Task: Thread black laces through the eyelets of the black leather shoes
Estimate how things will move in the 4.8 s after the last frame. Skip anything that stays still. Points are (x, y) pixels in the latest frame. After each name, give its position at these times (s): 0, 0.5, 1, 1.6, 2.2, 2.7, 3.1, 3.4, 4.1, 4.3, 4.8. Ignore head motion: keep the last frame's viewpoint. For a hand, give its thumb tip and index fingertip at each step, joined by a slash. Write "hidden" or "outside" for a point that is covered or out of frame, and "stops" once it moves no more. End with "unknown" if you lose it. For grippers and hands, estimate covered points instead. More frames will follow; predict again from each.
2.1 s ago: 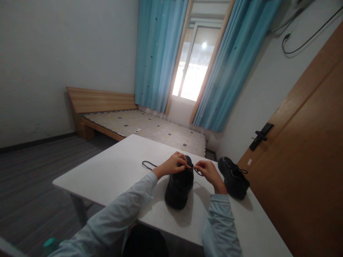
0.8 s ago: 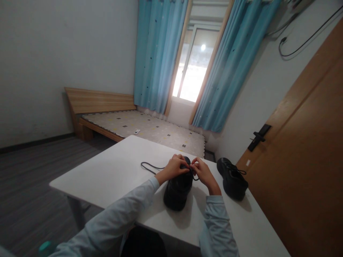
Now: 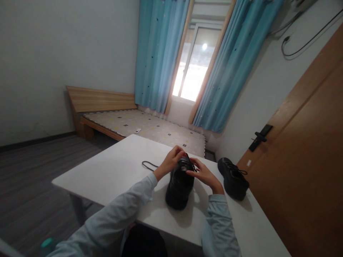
black shoelace: (187, 160) (180, 158) (176, 156) (173, 156) (174, 163) (177, 165) (178, 165) (182, 164) (194, 162) (194, 169) (195, 175)
left hand: (184, 151)/(183, 154) (174, 141)/(173, 144) (170, 139)/(169, 140) (163, 135)/(162, 136) (178, 159)/(178, 160) (180, 166)/(178, 164) (181, 168)/(180, 166) (182, 172)/(183, 162) stops
right hand: (187, 172)/(187, 160) (187, 174)/(187, 161) (188, 173)/(187, 162) (188, 173)/(187, 163) (187, 169)/(187, 163) (184, 168)/(182, 167) (183, 168)/(181, 168) (183, 167)/(183, 169) (207, 155)/(206, 160) (206, 156)/(205, 162) (205, 162)/(204, 167)

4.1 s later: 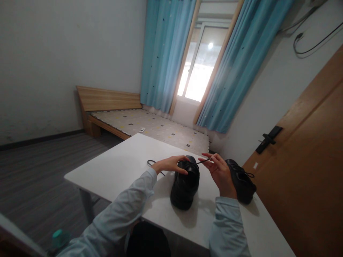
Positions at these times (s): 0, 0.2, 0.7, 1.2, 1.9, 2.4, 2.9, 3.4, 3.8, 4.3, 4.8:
black shoelace: (199, 163) (199, 170) (200, 176) (185, 169) (175, 164) (173, 164) (187, 161) (190, 163) (198, 161) (208, 162) (205, 170)
left hand: (187, 174)/(190, 162) (186, 174)/(190, 162) (186, 174)/(189, 162) (183, 159)/(184, 160) (161, 176)/(163, 171) (172, 157)/(172, 157) (188, 158)/(187, 155) (191, 161)/(191, 159) (194, 166)/(197, 165) (195, 168)/(199, 168) (195, 168)/(197, 169)
right hand: (213, 156)/(212, 161) (212, 157)/(211, 163) (211, 163)/(209, 168) (202, 181)/(197, 182) (200, 162)/(199, 161) (199, 162)/(197, 162) (194, 160)/(192, 154) (192, 160)/(191, 160) (205, 156)/(207, 157) (232, 160)/(234, 164) (218, 158)/(217, 157)

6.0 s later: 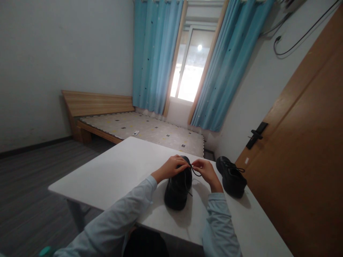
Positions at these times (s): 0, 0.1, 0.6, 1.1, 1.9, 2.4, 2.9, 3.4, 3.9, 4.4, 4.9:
black shoelace: (193, 171) (194, 171) (193, 172) (194, 171) (193, 171) (192, 172) (189, 165) (184, 163) (180, 160) (179, 162) (174, 157)
left hand: (188, 167)/(191, 168) (188, 166)/(190, 167) (186, 165)/(187, 166) (187, 163)/(186, 165) (186, 165)/(187, 166) (186, 164)/(185, 165) (186, 155)/(186, 155) (181, 145)/(180, 149) (181, 149)/(180, 151) (177, 157)/(177, 158) (170, 142)/(171, 146)
right hand: (192, 167)/(191, 165) (192, 167)/(192, 166) (192, 167)/(192, 168) (194, 168)/(193, 169) (192, 168)/(191, 169) (191, 165)/(191, 167) (186, 173)/(186, 160) (185, 174)/(186, 164) (186, 172)/(187, 161) (186, 173)/(186, 160) (187, 174)/(185, 163)

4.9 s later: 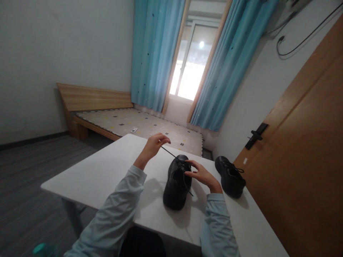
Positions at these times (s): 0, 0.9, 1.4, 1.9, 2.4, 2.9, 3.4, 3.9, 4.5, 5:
black shoelace: (173, 155) (177, 160) (178, 164) (178, 165) (178, 165) (178, 164) (178, 165) (178, 164) (179, 162) (188, 160)
left hand: (169, 139)/(170, 143) (174, 154)/(174, 156) (175, 163)/(176, 162) (176, 165)/(176, 163) (174, 163)/(176, 164) (174, 164)/(177, 163) (175, 164)/(177, 162) (176, 164)/(177, 162) (177, 155)/(178, 155) (178, 175)/(184, 157)
right hand: (185, 173)/(184, 162) (185, 170)/(184, 159) (184, 161)/(180, 164) (183, 163)/(179, 163) (182, 162)/(178, 163) (182, 164)/(178, 164) (182, 166)/(178, 165) (181, 167)/(178, 165) (182, 164)/(180, 165) (195, 154)/(193, 155)

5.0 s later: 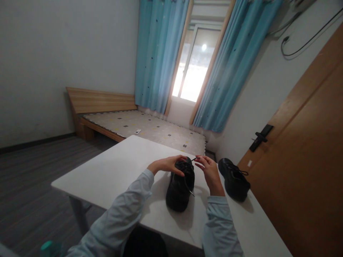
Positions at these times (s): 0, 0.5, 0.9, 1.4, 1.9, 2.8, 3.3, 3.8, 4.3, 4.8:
black shoelace: (192, 162) (199, 163) (198, 167) (194, 169) (193, 171) (189, 173) (189, 173) (190, 169) (194, 172) (194, 170)
left hand: (183, 177)/(188, 159) (182, 176)/(188, 163) (182, 176)/(187, 163) (182, 176)/(188, 164) (183, 176)/(187, 163) (183, 176)/(187, 163) (183, 176)/(187, 163) (183, 176)/(188, 163) (183, 176)/(188, 163) (192, 170)/(190, 168)
right hand: (200, 157)/(197, 158) (219, 156)/(218, 159) (216, 158)/(215, 161) (198, 168)/(198, 163) (195, 170)/(197, 167) (194, 173)/(190, 171) (193, 172)/(190, 173) (196, 171)/(190, 167) (193, 166)/(196, 168) (193, 165)/(195, 165)

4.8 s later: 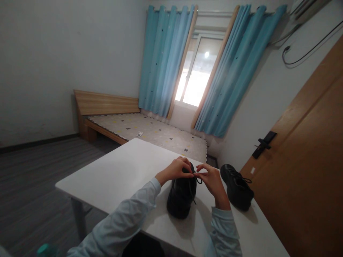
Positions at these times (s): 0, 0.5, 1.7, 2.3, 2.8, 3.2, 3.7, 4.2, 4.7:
left hand: (194, 177)/(192, 174) (192, 177)/(192, 176) (189, 184)/(191, 174) (188, 181)/(193, 170) (186, 182)/(193, 169) (187, 166)/(184, 166) (188, 169)/(185, 169) (183, 165)/(181, 168) (182, 167)/(180, 169)
right hand: (195, 172)/(197, 172) (195, 172)/(194, 171) (196, 171)/(195, 173) (195, 181)/(193, 182) (199, 172)/(197, 175) (195, 169)/(197, 171) (191, 169)/(194, 173) (194, 169)/(197, 173) (194, 172)/(197, 176)

